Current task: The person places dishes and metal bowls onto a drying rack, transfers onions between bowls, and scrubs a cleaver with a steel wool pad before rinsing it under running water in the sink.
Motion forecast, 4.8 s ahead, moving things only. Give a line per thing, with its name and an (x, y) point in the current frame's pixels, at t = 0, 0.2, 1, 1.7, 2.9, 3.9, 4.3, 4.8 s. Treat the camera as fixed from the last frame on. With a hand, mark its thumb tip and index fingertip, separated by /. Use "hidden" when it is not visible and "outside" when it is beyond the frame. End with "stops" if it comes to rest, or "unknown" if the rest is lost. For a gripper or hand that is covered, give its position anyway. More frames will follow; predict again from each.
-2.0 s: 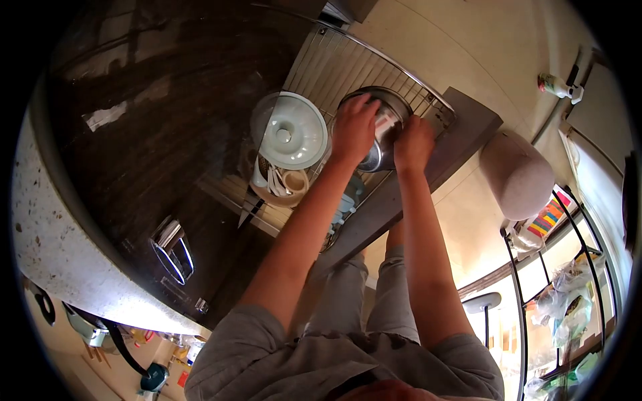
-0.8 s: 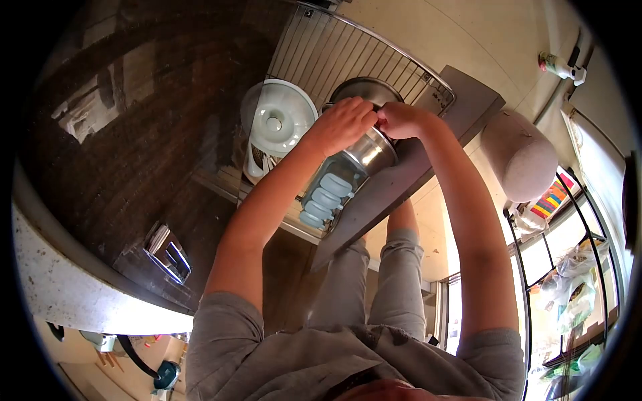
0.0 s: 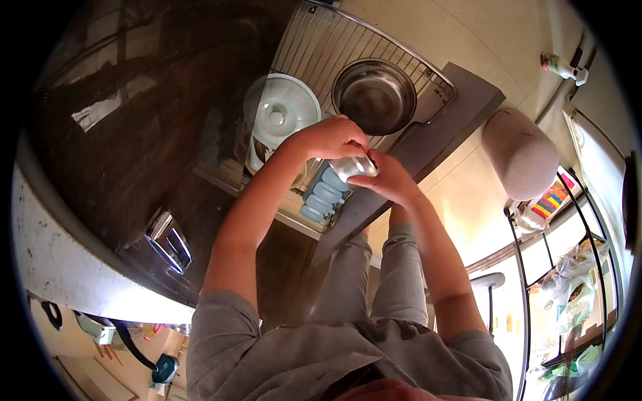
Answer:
stainless steel mixing bowl: (351, 160) (345, 164) (316, 229) (315, 254) (268, 307) (258, 390) (259, 370) (230, 352)
pull-out drawer with wire dish rack: (353, 130) (353, 130) (356, 133) (364, 117) (281, 119) hidden hidden hidden
large peeled red onion: hidden hidden hidden hidden hidden (173, 321) (173, 321) (176, 334)
left hand: (361, 154)/(362, 153) (338, 181)/(351, 165) (303, 267)/(302, 256) (303, 286)/(307, 274) (291, 333)/(289, 322) (284, 385)/(284, 380) (278, 378)/(277, 374) (247, 362)/(247, 359)
right hand: (355, 174)/(359, 161) (337, 204)/(342, 201) (373, 208)/(382, 193) (388, 212)/(378, 206) (260, 151)/(257, 146) outside/(230, 398) (211, 379)/(201, 367) (178, 338)/(171, 334)

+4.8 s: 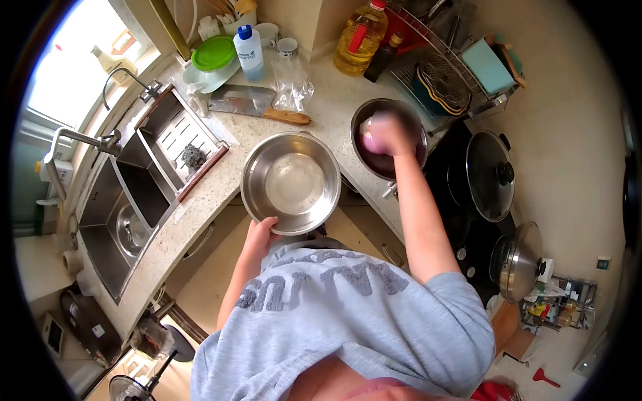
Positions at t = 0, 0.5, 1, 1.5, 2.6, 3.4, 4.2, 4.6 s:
stainless steel mixing bowl: (291, 183) (282, 143) (283, 126) (259, 131) (332, 127) (255, 147) (242, 145) (241, 144)
large peeled red onion: (376, 134) (373, 140) (381, 147) (368, 136) (356, 117) (244, 152) (231, 151) (230, 149)
small peeled red onion: (404, 145) (404, 145) (404, 145) (404, 145) (404, 145) (388, 138) (380, 148) (409, 135)
left hand: (274, 217)/(277, 215) (261, 172)/(262, 170) (264, 156)/(267, 156) (248, 164)/(251, 163) (313, 155)/(315, 152) (248, 182)/(250, 181) (239, 177)/(239, 176) (237, 176)/(237, 175)
right hand: (370, 127)/(383, 127) (368, 128)/(383, 125) (376, 140)/(395, 133) (362, 149)/(374, 123) (366, 110)/(368, 105) (380, 145)/(396, 120) (366, 155)/(390, 129) (413, 120)/(409, 122)

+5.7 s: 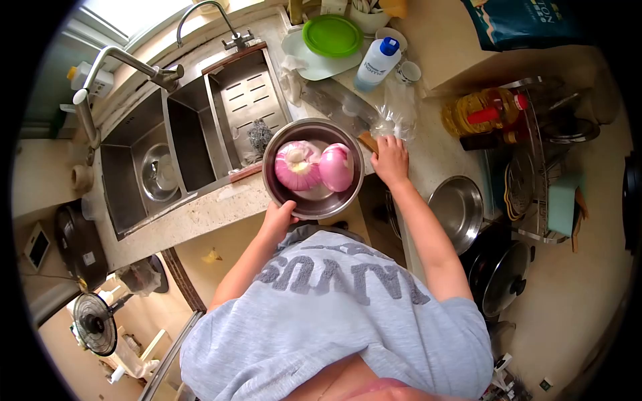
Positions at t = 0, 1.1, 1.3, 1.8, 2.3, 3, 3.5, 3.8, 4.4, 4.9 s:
stainless steel mixing bowl: (313, 168) (342, 143) (342, 132) stops
large peeled red onion: (299, 165) (329, 139) (329, 126) stops
small peeled red onion: (336, 167) (364, 150) (364, 139) stops
cleaver with wooden handle: (345, 113) (447, 164) (430, 158) (184, 170) (132, 205) (126, 191) (127, 192) (130, 194) (127, 183) (130, 189)
left hand: (295, 201)/(297, 198) (320, 171)/(320, 164) (318, 150)/(313, 155) (191, 190)/(194, 180) (127, 216)/(128, 214) (115, 200)/(119, 199) (117, 201)/(120, 200) (118, 205)/(121, 203) (118, 207)/(116, 202) (123, 212)/(125, 212)
right hand: (377, 152)/(380, 136) (443, 227)/(448, 214) (433, 230)/(438, 212) (202, 220)/(201, 203) (151, 174)/(158, 175) (125, 204)/(125, 190) (130, 167)/(126, 174) (122, 170)/(123, 162) (118, 177)/(125, 184) (130, 175)/(132, 177)

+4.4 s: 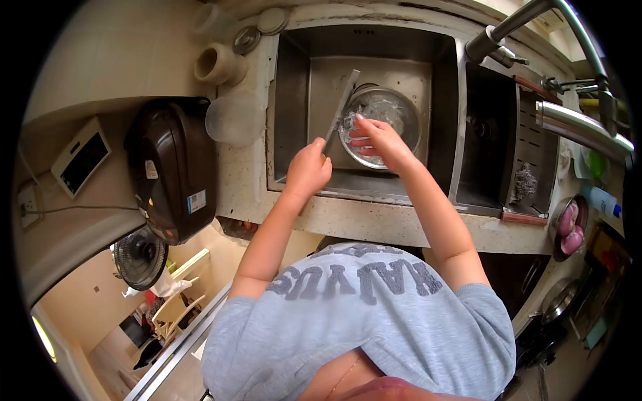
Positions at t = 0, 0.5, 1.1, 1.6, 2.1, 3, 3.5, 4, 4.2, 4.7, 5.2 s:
cleaver with wooden handle: (338, 120) (348, 135) (346, 124) (358, 139) (386, 180) (367, 195) (378, 183) (368, 179) (359, 186) (325, 153) (352, 137)
steel wool pad: (525, 182) (525, 182) (525, 182) (525, 182) (542, 171) (397, 153) (358, 181) (362, 159) (384, 114) (377, 123) (336, 141)
left hand: (325, 157)/(323, 147) (348, 177)/(342, 174) (347, 167)/(341, 165) (355, 182)/(350, 179) (385, 228)/(383, 218) (373, 246)/(369, 237) (377, 235)/(377, 225) (372, 230)/(370, 218) (366, 235)/(365, 223) (336, 193)/(334, 183) (356, 188)/(355, 180)
right hand: (360, 116)/(355, 129) (370, 120)/(361, 121) (344, 152)/(334, 138) (502, 165)/(510, 158) (540, 174)/(548, 168) (381, 162)/(387, 150) (351, 187)/(355, 176) (356, 158)/(359, 146) (378, 111)/(386, 103) (374, 125)/(378, 120) (331, 147)/(335, 131)

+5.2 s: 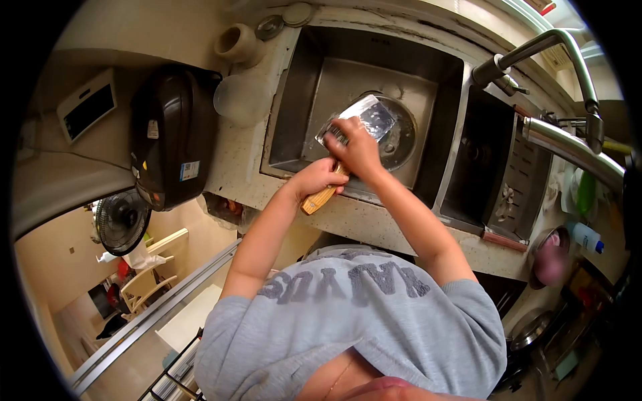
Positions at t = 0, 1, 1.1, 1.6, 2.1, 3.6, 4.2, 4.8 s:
cleaver with wooden handle: (351, 133) (343, 133) (345, 129) (350, 125) (340, 113) (331, 111) (336, 113) (334, 129)
steel wool pad: (336, 133) (378, 125) (376, 126) (371, 128) (382, 137) (362, 138) (358, 131) (387, 125)
left hand: (346, 181)/(347, 174) (341, 179)/(339, 170) (343, 177)/(341, 167) (337, 155)/(354, 153) (340, 146)/(332, 134) (322, 149)/(316, 134) (324, 149)/(321, 138) (320, 164)/(317, 152)
right hand: (330, 138)/(336, 124) (374, 117)/(380, 118) (379, 116)/(374, 116) (370, 121)/(372, 120) (376, 138)/(384, 124) (364, 152)/(359, 137) (359, 147)/(359, 133) (382, 131)/(387, 127)

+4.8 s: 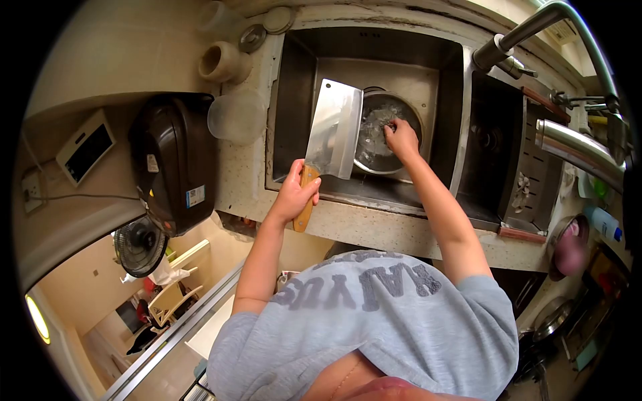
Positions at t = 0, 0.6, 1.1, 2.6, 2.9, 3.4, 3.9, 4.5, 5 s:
cleaver with wooden handle: (331, 140) (340, 148) (343, 127) (341, 118) (358, 160) (375, 183) (371, 179) stops
steel wool pad: (388, 125) (372, 102) (329, 144) (347, 127) (361, 169) (362, 216) (359, 219) (355, 217) (353, 218)
left hand: (321, 179)/(316, 166) (324, 184)/(323, 172) (333, 167)/(329, 155) (338, 169)/(332, 162) (351, 207)/(347, 195) (360, 231)/(360, 224) (357, 232)/(343, 232) stops
right hand: (385, 131)/(389, 126) (372, 107)/(377, 99) (332, 152)/(331, 138) (348, 133)/(350, 116) (368, 178)/(357, 163) (376, 228)/(363, 219) (370, 226)/(358, 216) (367, 224)/(358, 221) (362, 221)/(355, 219)

